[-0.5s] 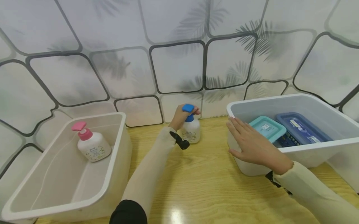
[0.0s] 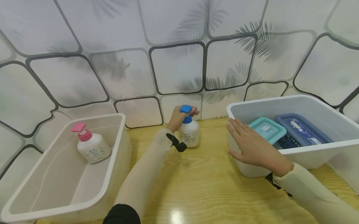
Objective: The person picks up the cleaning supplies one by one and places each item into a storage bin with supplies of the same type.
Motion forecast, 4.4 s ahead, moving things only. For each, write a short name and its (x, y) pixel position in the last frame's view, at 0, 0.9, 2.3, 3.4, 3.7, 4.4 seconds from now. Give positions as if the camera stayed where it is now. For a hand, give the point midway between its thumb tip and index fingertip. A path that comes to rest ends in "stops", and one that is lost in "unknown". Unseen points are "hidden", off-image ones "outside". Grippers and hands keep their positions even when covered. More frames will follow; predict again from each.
white pump bottle with blue top: (190, 131) (187, 123) (181, 115) (144, 108) (129, 110) (100, 117)
left hand: (196, 108) (196, 95) (193, 79) (153, 66) (136, 67) (102, 74)

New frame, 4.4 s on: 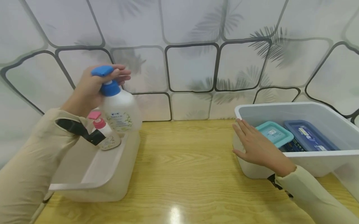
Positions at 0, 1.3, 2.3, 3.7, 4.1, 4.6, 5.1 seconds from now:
white pump bottle with blue top: (119, 108) (98, 128) (101, 134) (107, 140) (107, 142) (105, 142) (102, 142)
left hand: (124, 69) (105, 95) (108, 109) (115, 123) (114, 124) stops

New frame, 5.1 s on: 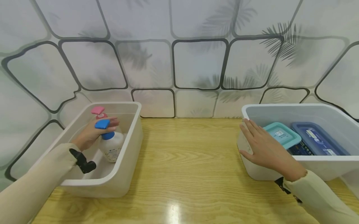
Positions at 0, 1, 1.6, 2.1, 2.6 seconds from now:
left hand: (117, 122) (111, 113) (114, 97) (137, 88) (175, 100)

